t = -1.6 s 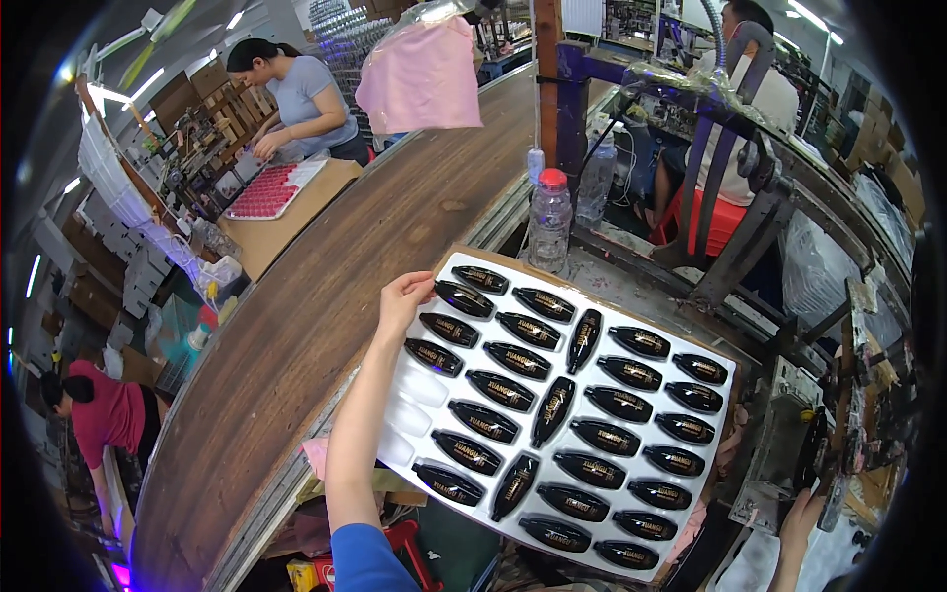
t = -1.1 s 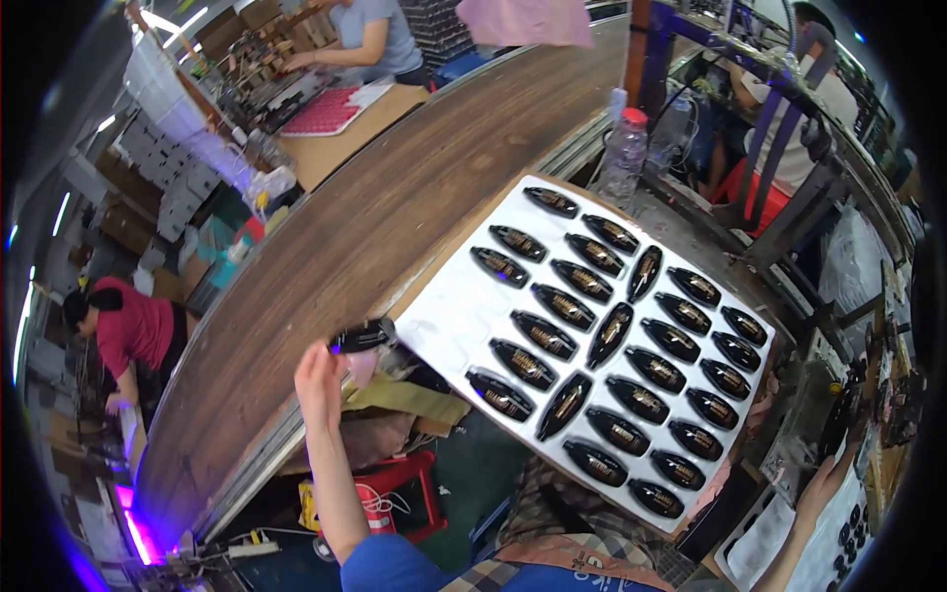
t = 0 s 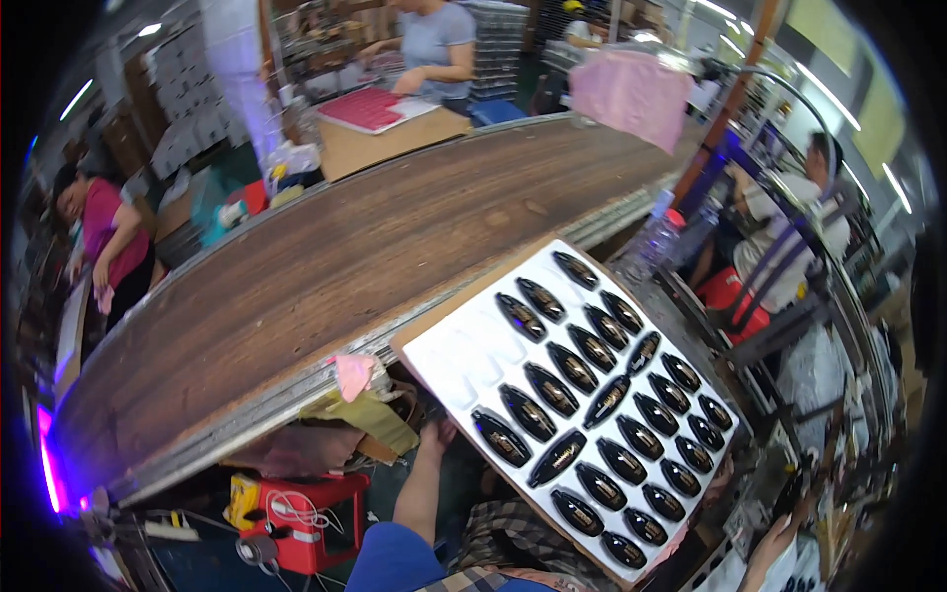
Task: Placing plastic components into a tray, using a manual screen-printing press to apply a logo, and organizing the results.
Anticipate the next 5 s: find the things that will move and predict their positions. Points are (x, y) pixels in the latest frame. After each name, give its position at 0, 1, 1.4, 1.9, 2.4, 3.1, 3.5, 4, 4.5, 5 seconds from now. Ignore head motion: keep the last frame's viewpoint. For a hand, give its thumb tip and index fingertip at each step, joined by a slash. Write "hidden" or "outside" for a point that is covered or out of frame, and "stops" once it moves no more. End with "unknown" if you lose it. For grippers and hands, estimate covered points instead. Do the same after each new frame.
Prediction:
glossy black oval bottle: (789, 494) (764, 509) hidden hidden hidden (542, 271) (533, 277) (571, 289) stops
glossy black oval bottle: hidden hidden outside outside (796, 555) hidden hidden hidden hidden hidden
left hand: (438, 421)/(444, 423) (506, 521)/(501, 523) outside (758, 468)/(762, 460) (793, 440)/(794, 431) (539, 241)/(526, 257) (529, 251)/(509, 255) (666, 318)/(660, 315) (744, 425)/(757, 406) (793, 401)/(796, 390)
right hand: (786, 516)/(805, 500) (762, 535)/(790, 514) (785, 570)/(802, 568) outside (777, 547)/(795, 527) (781, 563)/(790, 553) outside/(790, 589) (791, 585)/(803, 585) outside unknown

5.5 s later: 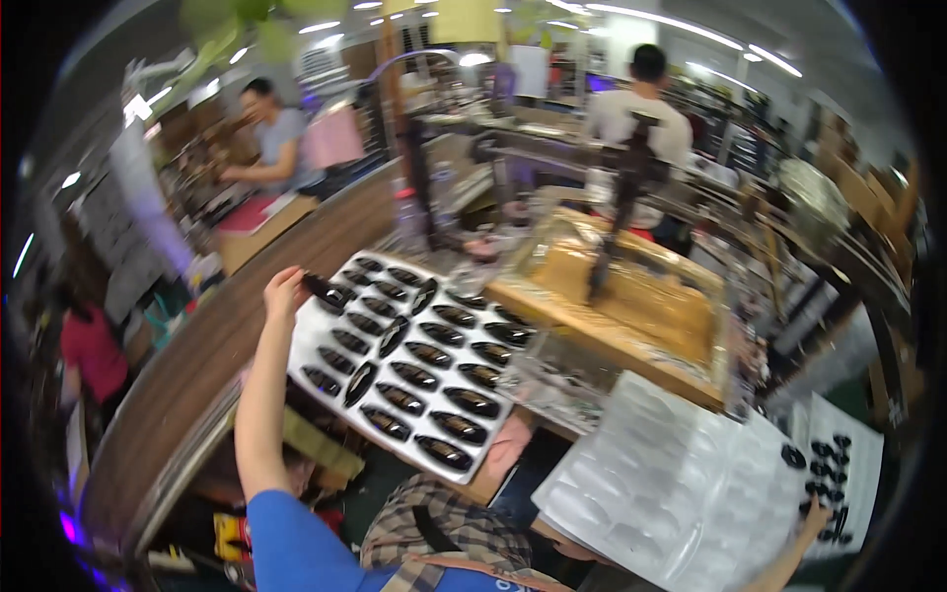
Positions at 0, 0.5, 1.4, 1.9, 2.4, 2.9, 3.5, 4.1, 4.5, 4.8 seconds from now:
glossy black oval bottle: (324, 292) (299, 327) stops
glossy black oval bottle: (812, 508) (824, 457) (560, 363) hidden hidden hidden hidden (287, 318) (254, 328) (278, 333)
glossy black oval bottle: (793, 456) (793, 456) (793, 456) (793, 456) (787, 453) (787, 453) (789, 456) (763, 441) (736, 424) (706, 406)
left hand: (298, 272)/(297, 267) (280, 312)/(278, 308) (294, 308)/(294, 298) (458, 452)/(471, 444) (469, 457)/(480, 449) (516, 335)/(524, 322) (519, 273)/(532, 270) (329, 313)/(336, 314) (273, 318)/(275, 331) (287, 325)/(284, 338)
right hand: (815, 493)/(821, 505) (820, 454)/(831, 451) (557, 372)/(582, 358) (672, 415)/(688, 394) (786, 446)/(789, 467) (793, 441)/(799, 463) (795, 442)/(804, 465) (799, 441)/(805, 441) (787, 428)/(798, 421) (704, 411)/(715, 398)

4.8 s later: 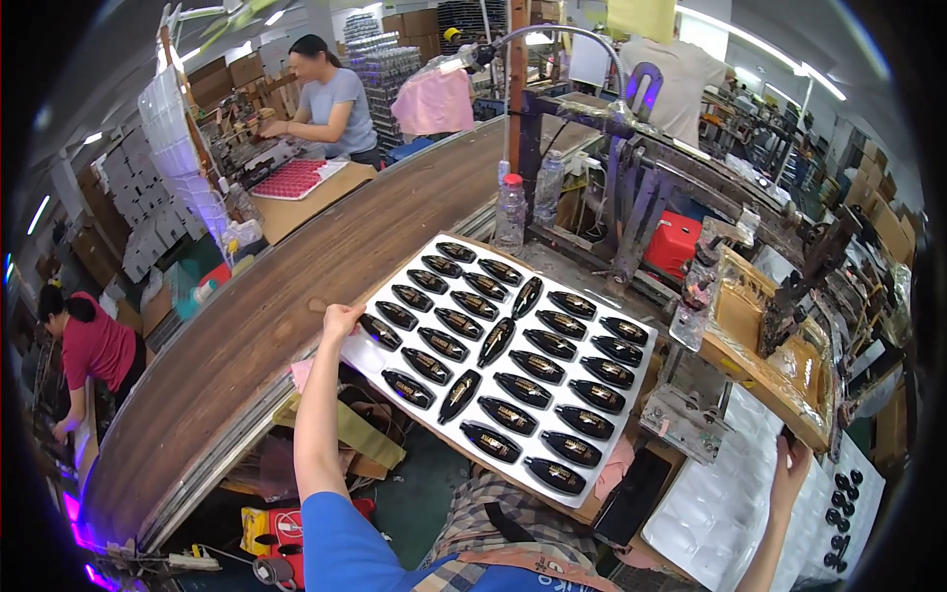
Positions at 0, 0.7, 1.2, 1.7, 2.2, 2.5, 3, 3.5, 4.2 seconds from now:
glossy black oval bottle: (379, 330) (412, 340) stops
glossy black oval bottle: (789, 440) (729, 392) hidden hidden hidden hidden (660, 438) (655, 477) (658, 486)
left hand: (362, 306)/(356, 320) (393, 315)/(395, 309) (550, 415)/(564, 409) (627, 355)/(631, 353) (685, 338)/(688, 328) (665, 313)/(667, 305) (564, 388)/(555, 370) (552, 450)/(554, 426) (551, 477)/(549, 451)
right hand: (785, 443)/(794, 432) (699, 407)/(713, 387) (745, 502)/(760, 480) (726, 516)/(726, 507) (722, 532)/(721, 523) (717, 529)/(715, 520) (644, 499)/(654, 481) (611, 512)/(644, 489) (615, 520)/(652, 503)

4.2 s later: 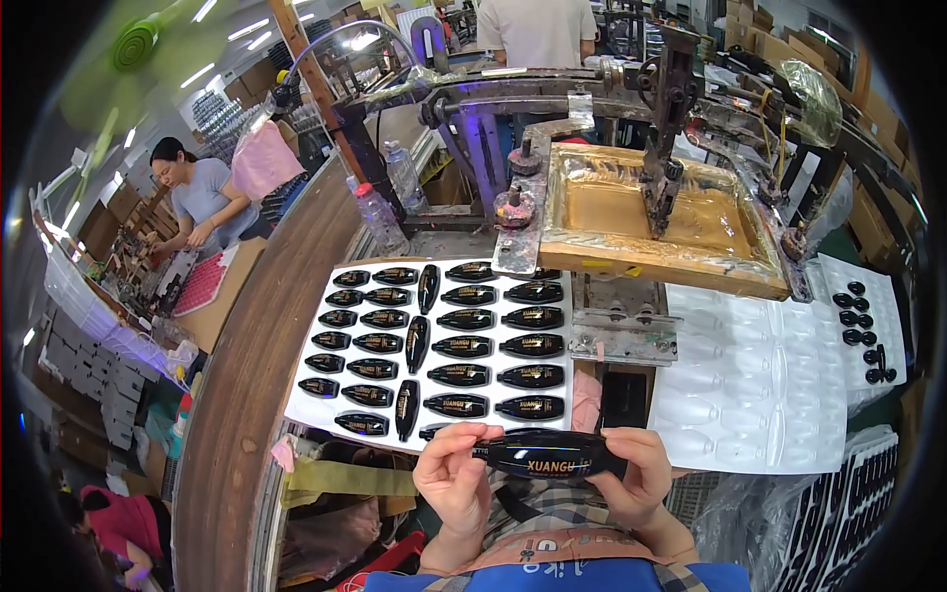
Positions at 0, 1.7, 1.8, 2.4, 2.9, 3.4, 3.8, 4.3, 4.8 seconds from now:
glossy black oval bottle: (545, 454) (553, 490) (553, 491) (550, 490) (542, 486) (541, 483) (543, 479) (549, 474) (553, 462)
left hand: (480, 463)/(466, 438) (485, 522)/(470, 504) (484, 522)/(469, 505) (482, 523)/(466, 504) (471, 510)/(459, 490) (471, 504)/(459, 482) (475, 507)/(462, 485) (485, 495)/(470, 478) (488, 477)/(473, 457)
right hand: (585, 472)/(609, 443) (587, 493)/(613, 460) (587, 494)/(613, 461) (587, 497)/(611, 462) (581, 499)/(602, 461) (579, 499)/(600, 461) (580, 489)/(602, 452) (587, 481)/(609, 444) (590, 477)/(610, 440)

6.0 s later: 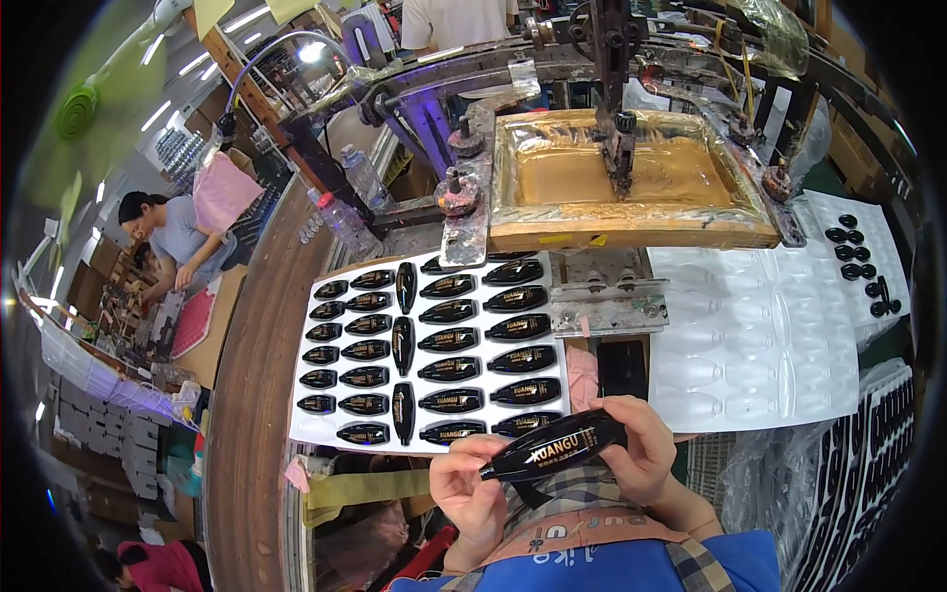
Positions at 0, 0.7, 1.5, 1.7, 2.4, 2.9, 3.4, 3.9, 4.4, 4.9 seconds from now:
glossy black oval bottle: (552, 447) (552, 450) (552, 450) (550, 451) (549, 447) (705, 359) (512, 417) (417, 457) (314, 432) (328, 427)
left hand: (498, 483)/(474, 462) (495, 484)/(472, 461) (490, 483)/(467, 463) (490, 484)/(467, 465) (487, 475)/(468, 455) (512, 455)/(511, 434) (446, 437)/(443, 416) (365, 457)/(364, 447) (287, 426)/(284, 419) (295, 423)/(294, 419)
right hand: (596, 447)/(606, 405) (595, 460)/(609, 416) (595, 458)/(608, 423) (596, 459)/(607, 424) (591, 459)/(606, 420) (741, 392)/(758, 343) (546, 445)/(548, 414) (439, 477)/(426, 450) (561, 429)/(557, 416) (584, 428)/(591, 404)

